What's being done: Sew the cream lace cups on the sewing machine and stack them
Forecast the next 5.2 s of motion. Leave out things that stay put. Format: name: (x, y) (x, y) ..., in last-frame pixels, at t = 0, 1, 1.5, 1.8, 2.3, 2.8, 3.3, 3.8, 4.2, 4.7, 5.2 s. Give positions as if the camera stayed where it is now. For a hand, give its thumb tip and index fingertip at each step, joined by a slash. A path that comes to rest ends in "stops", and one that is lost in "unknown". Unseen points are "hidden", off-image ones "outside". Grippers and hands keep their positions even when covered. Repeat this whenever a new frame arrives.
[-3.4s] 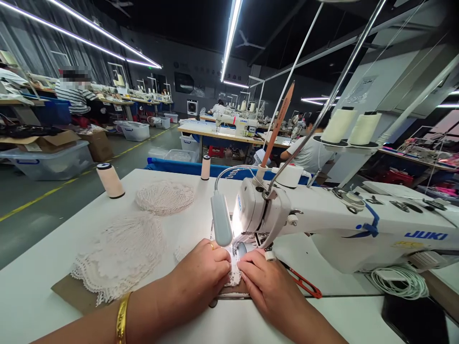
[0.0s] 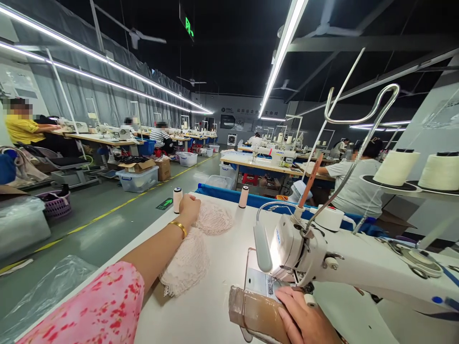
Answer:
cream lace cup: (186, 262) (186, 262) (185, 267) (187, 266) (227, 318) outside outside outside stops
left hand: (203, 193)/(198, 190) (198, 227)/(196, 223) (189, 259)/(182, 261) (195, 257)/(193, 250) (226, 296)/(214, 293) outside/(271, 319) (276, 311)/(256, 305) (283, 312)/(274, 325) (280, 311)/(274, 322) (277, 314)/(273, 312) (277, 314)/(273, 318)

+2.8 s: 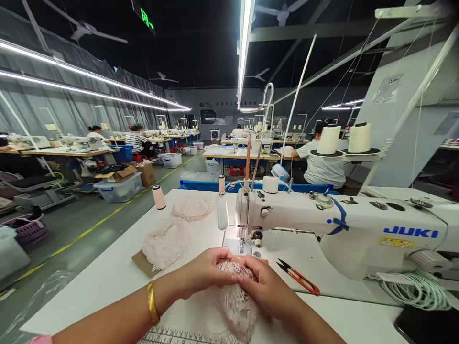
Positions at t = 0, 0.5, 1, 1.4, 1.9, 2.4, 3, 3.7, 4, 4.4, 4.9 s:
cream lace cup: (235, 296) (235, 294) (239, 297) (241, 298) (241, 300) (240, 300) (241, 308) (246, 303) (245, 301) (245, 296) (244, 294)
left hand: (242, 279)/(234, 267) (239, 262)/(226, 263) (243, 260)/(239, 272) (241, 260)/(239, 270) (239, 264)/(238, 264) (240, 264)/(238, 267) (240, 285)/(241, 294) (237, 260)/(237, 272) (237, 260)/(240, 268) stops
right hand: (233, 273)/(235, 278) (241, 262)/(243, 264) (242, 262)/(245, 267) (244, 260)/(244, 267) (243, 262)/(244, 270) (243, 264)/(240, 263) (236, 276)/(243, 289) (249, 261)/(245, 263) (250, 261)/(243, 268) (253, 258)/(246, 264) (255, 257)/(247, 261)

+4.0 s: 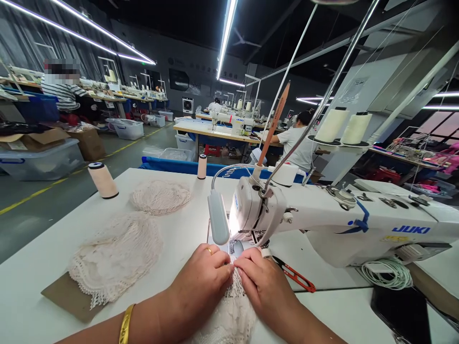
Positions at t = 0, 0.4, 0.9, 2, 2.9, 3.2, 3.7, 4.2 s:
cream lace cup: (232, 308) (231, 300) (230, 299) (232, 257) (234, 268) (235, 263) (237, 263) (236, 259)
left hand: (228, 268)/(231, 277) (224, 265)/(230, 271) (225, 265)/(228, 273) (224, 269)/(223, 272) (230, 286)/(224, 300) (229, 279)/(230, 295) (227, 266)/(228, 278) (231, 275)/(230, 290)
right hand: (243, 267)/(234, 276) (246, 261)/(236, 268) (247, 259)/(237, 264) (244, 253)/(243, 267) (237, 287)/(246, 299) (239, 281)/(246, 293) (233, 283)/(238, 273) (251, 275)/(236, 285)

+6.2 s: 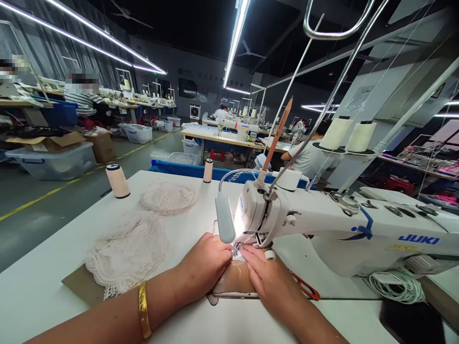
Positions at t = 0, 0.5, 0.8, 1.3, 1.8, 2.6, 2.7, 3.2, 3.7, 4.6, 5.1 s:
cream lace cup: (236, 252) (230, 290) (238, 288) (238, 282) (242, 270) (239, 256) (238, 254) (235, 252) (212, 275) (199, 295) (196, 303)
left hand: (227, 253)/(227, 267) (226, 263)/(224, 272) (227, 278)/(226, 284) (230, 271)/(229, 281) (225, 279)/(233, 290) (223, 278)/(227, 285) (225, 269)/(227, 281) (228, 255)/(227, 264) (220, 249)/(213, 259) (216, 259)/(217, 258) (227, 271)/(219, 270)
right hand: (256, 265)/(238, 253) (248, 278)/(232, 279) (256, 280)/(243, 287) (256, 277)/(240, 282) (256, 278)/(239, 280) (256, 279)/(240, 279) (257, 277)/(240, 278) (255, 266)/(236, 251) (246, 271)/(231, 267) (224, 298)/(215, 295) (244, 279)/(239, 292)

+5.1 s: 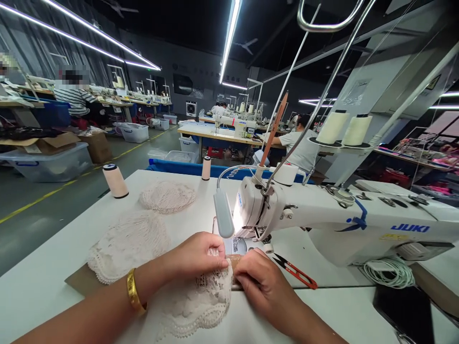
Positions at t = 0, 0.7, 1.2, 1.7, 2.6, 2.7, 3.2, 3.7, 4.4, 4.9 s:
cream lace cup: (199, 296) (207, 297) (207, 300) (219, 294) (222, 299) (221, 299) (223, 298) (228, 297) (228, 287) (229, 282)
left hand: (228, 265)/(220, 264) (243, 261)/(233, 253) (239, 264)/(231, 266) (235, 266)/(229, 268) (235, 262)/(229, 268) (236, 264)/(230, 268) (238, 261)/(235, 268) (230, 256)/(231, 265) (227, 259)/(231, 267) (229, 255)/(232, 265)
right hand: (245, 272)/(240, 284) (238, 268)/(238, 273) (231, 275)/(233, 266) (241, 263)/(238, 267) (242, 261)/(243, 272) (242, 261)/(243, 273) (243, 261)/(244, 272) (243, 256)/(244, 265) (249, 261)/(240, 267) (252, 259)/(238, 260)

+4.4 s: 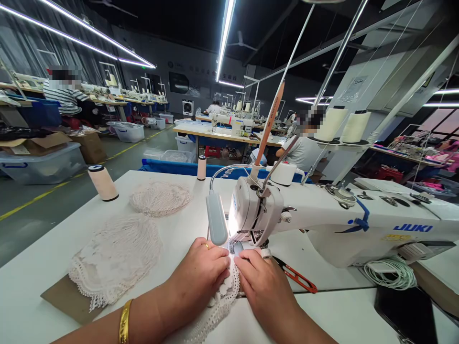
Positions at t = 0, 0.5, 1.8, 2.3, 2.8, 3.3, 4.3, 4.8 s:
cream lace cup: (224, 294) (224, 289) (225, 258) (226, 258) (229, 264) (229, 260) (232, 257) (228, 269)
left hand: (223, 265)/(227, 273) (224, 260)/(228, 271) (226, 257)/(227, 266) (228, 253)/(223, 266) (227, 285)/(218, 297) (223, 272)/(215, 288) (222, 258)/(219, 274) (222, 253)/(208, 268)
right hand: (246, 266)/(236, 273) (249, 264)/(234, 265) (241, 255)/(241, 270) (240, 256)/(245, 273) (250, 280)/(235, 284) (250, 272)/(235, 270) (248, 263)/(236, 261) (250, 256)/(245, 259)

